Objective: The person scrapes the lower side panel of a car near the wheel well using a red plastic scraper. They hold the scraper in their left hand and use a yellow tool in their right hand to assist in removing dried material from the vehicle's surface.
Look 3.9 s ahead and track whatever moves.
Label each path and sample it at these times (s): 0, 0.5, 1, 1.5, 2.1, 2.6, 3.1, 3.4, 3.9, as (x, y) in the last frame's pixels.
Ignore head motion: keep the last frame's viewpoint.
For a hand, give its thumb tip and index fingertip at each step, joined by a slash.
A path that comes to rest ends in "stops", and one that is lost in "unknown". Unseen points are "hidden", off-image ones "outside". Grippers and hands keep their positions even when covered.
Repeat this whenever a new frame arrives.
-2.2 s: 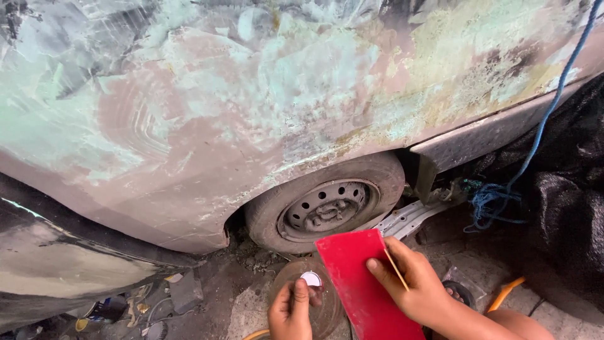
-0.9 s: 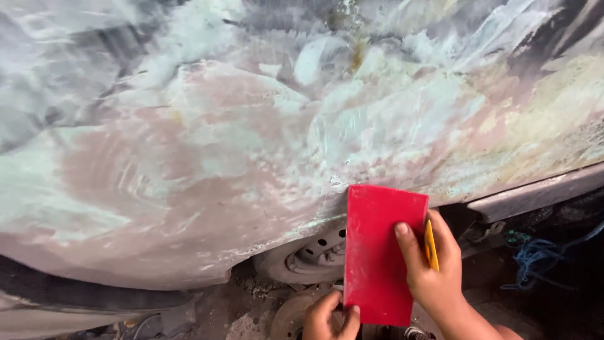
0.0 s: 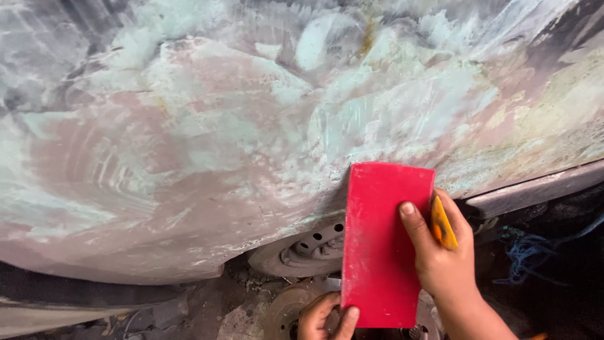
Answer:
red plastic scraper: (385, 246) (386, 249) (396, 253) (400, 252) (409, 253) (398, 256) (392, 263) (386, 265) (385, 262)
small yellow putty spreader: (444, 224) (443, 218) (454, 219) (458, 216) (468, 214) (456, 221) (442, 220) (431, 225) (433, 223)
left hand: (355, 306)/(358, 298) (355, 313)/(353, 300) (368, 316)/(370, 303) (374, 315)/(375, 300) (380, 316)/(383, 306) (372, 321)/(376, 318) (350, 279)/(341, 245) (356, 238)/(357, 254) (356, 234)/(356, 243)
right hand: (406, 205)/(406, 203) (404, 200)/(403, 205) (414, 202)/(413, 205) (417, 201)/(413, 199) (426, 198)/(424, 202) (415, 206)/(413, 205) (399, 207)/(405, 221) (394, 212)/(402, 228) (392, 211)/(392, 217)

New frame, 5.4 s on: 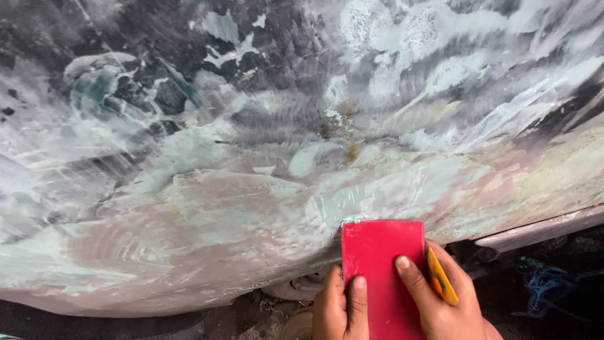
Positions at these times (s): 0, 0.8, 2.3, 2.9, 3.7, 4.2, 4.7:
red plastic scraper: (385, 302) (390, 309) (395, 302) (399, 304) (400, 304) stops
small yellow putty spreader: (441, 278) (443, 274) (446, 254) (452, 251) (459, 250) (464, 252) (469, 246)
left hand: (359, 278)/(366, 274) (362, 282)/(368, 276) (361, 266)/(365, 275) (360, 264)/(366, 268) (362, 266)/(369, 270) (361, 267)/(364, 280) (362, 263)/(372, 258)
right hand: (401, 261)/(398, 251) (402, 261)/(397, 262) (404, 241)/(402, 250) (404, 239)/(414, 253) (408, 238)/(420, 259) (411, 236)/(430, 264) (413, 230)/(420, 249)

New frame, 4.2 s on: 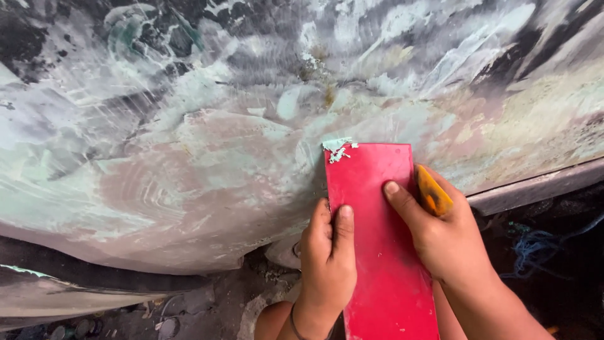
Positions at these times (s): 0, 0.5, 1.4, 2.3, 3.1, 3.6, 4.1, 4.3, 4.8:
red plastic scraper: (380, 243) (380, 239) (388, 239) (400, 241) (365, 264) (363, 260) (363, 259) (362, 259) (364, 247)
small yellow putty spreader: (432, 193) (436, 186) (447, 186) (452, 188) (404, 230) (403, 224) (403, 222) (404, 223) (408, 208)
left hand: (345, 210)/(348, 223) (344, 204)/(354, 203) (353, 204)/(360, 207) (367, 207)/(369, 221) (340, 245)/(348, 242) (337, 240)/(346, 236) (336, 236)/(346, 236) (335, 237)/(344, 229) (332, 226)/(341, 220)
right hand: (389, 183)/(404, 205) (389, 176)/(395, 191) (399, 175)/(423, 202) (409, 180)/(419, 199) (371, 222)/(381, 237) (370, 218)/(378, 232) (369, 215)/(378, 230) (368, 215)/(384, 233) (370, 199)/(378, 213)

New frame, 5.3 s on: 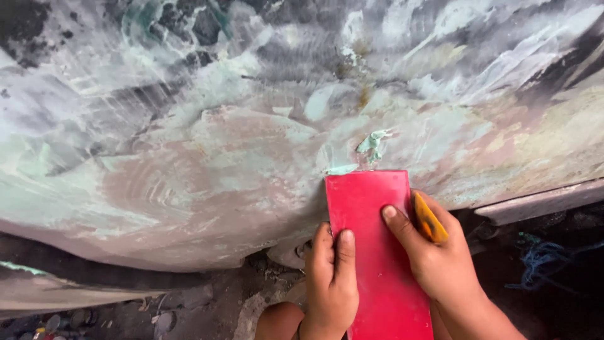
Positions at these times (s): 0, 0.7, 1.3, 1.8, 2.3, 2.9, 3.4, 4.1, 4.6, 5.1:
red plastic scraper: (379, 260) (382, 263) (382, 256) (384, 261) (385, 259) (387, 252) (381, 280) (374, 275) (369, 277) (371, 279)
small yellow putty spreader: (429, 218) (434, 213) (435, 198) (438, 201) (443, 198) (446, 188) (421, 233) (417, 232) (412, 233) (411, 228)
left hand: (346, 235)/(353, 232) (347, 229)/(356, 232) (346, 214)/(358, 212) (349, 217)/(359, 218) (349, 214)/(362, 216) (350, 206)/(361, 214) (350, 249)/(358, 255) (342, 249)/(351, 250) (339, 250)/(349, 247) (338, 245)/(347, 245)
right hand: (386, 208)/(398, 226) (392, 201)/(401, 218) (391, 188)/(393, 200) (392, 191)/(398, 208) (395, 187)/(408, 210) (396, 179)/(396, 191) (386, 225)/(389, 236) (379, 224)/(391, 242) (376, 225)/(383, 239) (374, 221)/(382, 234)

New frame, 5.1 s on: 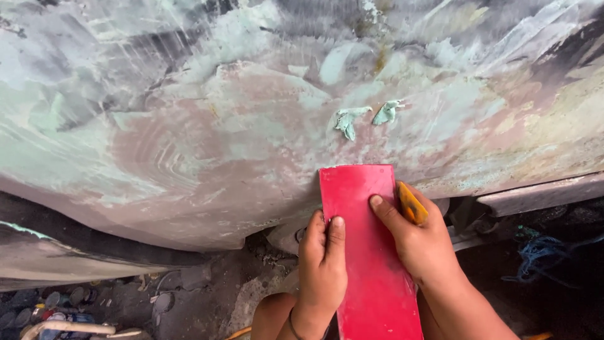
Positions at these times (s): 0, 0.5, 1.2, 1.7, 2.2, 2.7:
red plastic scraper: (369, 253) (363, 253) (365, 242) (365, 236) (360, 243) (363, 235)
small yellow putty spreader: (412, 204) (407, 204) (415, 191) (423, 182) (420, 186) (424, 175)
left hand: (338, 220)/(347, 221) (334, 216)/(343, 224) (334, 205)/(343, 212) (333, 196)/(334, 217) (329, 198)/(340, 205) (331, 187)/(343, 196)
right hand: (374, 197)/(382, 210) (371, 195)/(374, 208) (374, 183)/(377, 191) (378, 172)/(383, 187) (373, 176)/(374, 188) (378, 165)/(370, 163)

